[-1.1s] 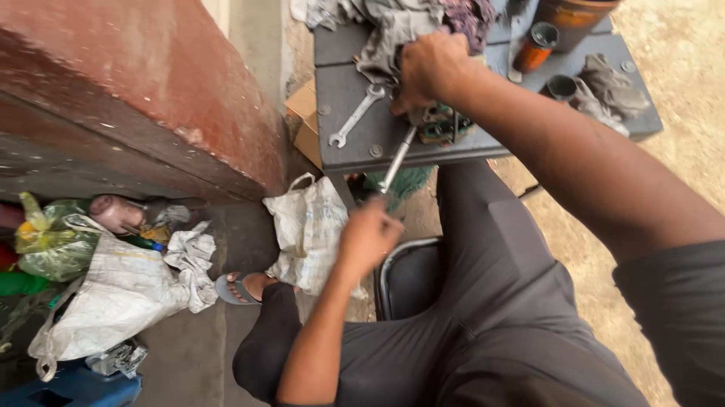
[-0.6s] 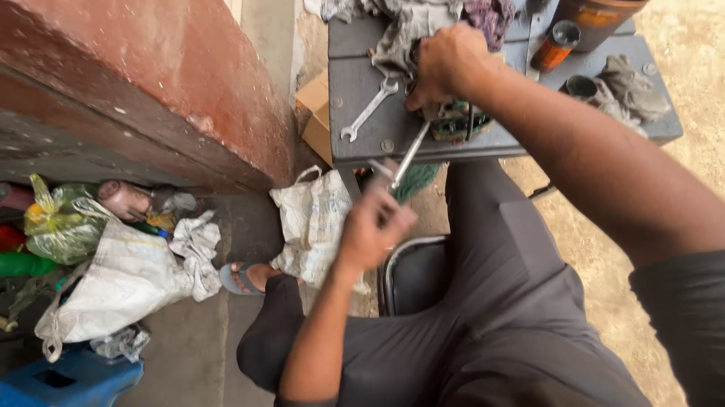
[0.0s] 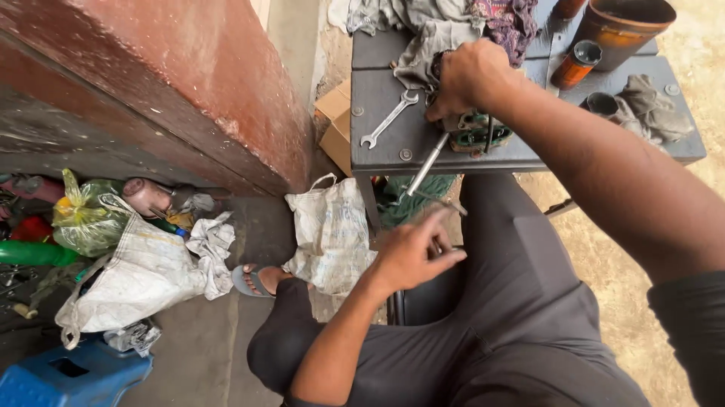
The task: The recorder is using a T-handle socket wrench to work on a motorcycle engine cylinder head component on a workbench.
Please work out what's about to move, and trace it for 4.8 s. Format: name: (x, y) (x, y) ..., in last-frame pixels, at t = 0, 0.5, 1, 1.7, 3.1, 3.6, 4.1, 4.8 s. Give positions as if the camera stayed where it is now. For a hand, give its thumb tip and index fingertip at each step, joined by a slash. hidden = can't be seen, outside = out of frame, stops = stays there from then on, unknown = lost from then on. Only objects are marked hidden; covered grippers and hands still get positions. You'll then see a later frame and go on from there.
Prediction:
left hand: (451, 241)/(438, 201) (421, 202)/(398, 165) (439, 219)/(422, 207) (456, 246)/(446, 228) (453, 247)/(456, 205) (430, 219)/(418, 188) (453, 238)/(444, 200) (460, 246)/(458, 206)

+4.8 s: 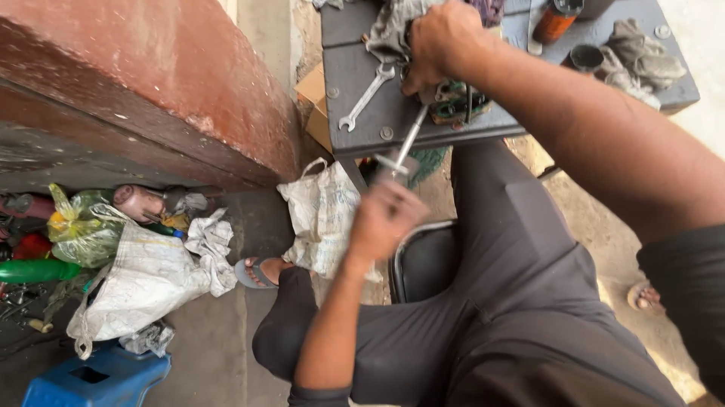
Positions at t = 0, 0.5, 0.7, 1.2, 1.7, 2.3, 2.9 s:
steel T-handle socket wrench: (408, 142) (415, 152) (409, 152) (413, 158) (413, 149) stops
left hand: (443, 224)/(438, 183) (421, 204)/(410, 183) (404, 199)/(397, 201) (439, 223)/(420, 188) (443, 224)/(434, 212) (442, 229)/(430, 191) (401, 202)/(384, 177)

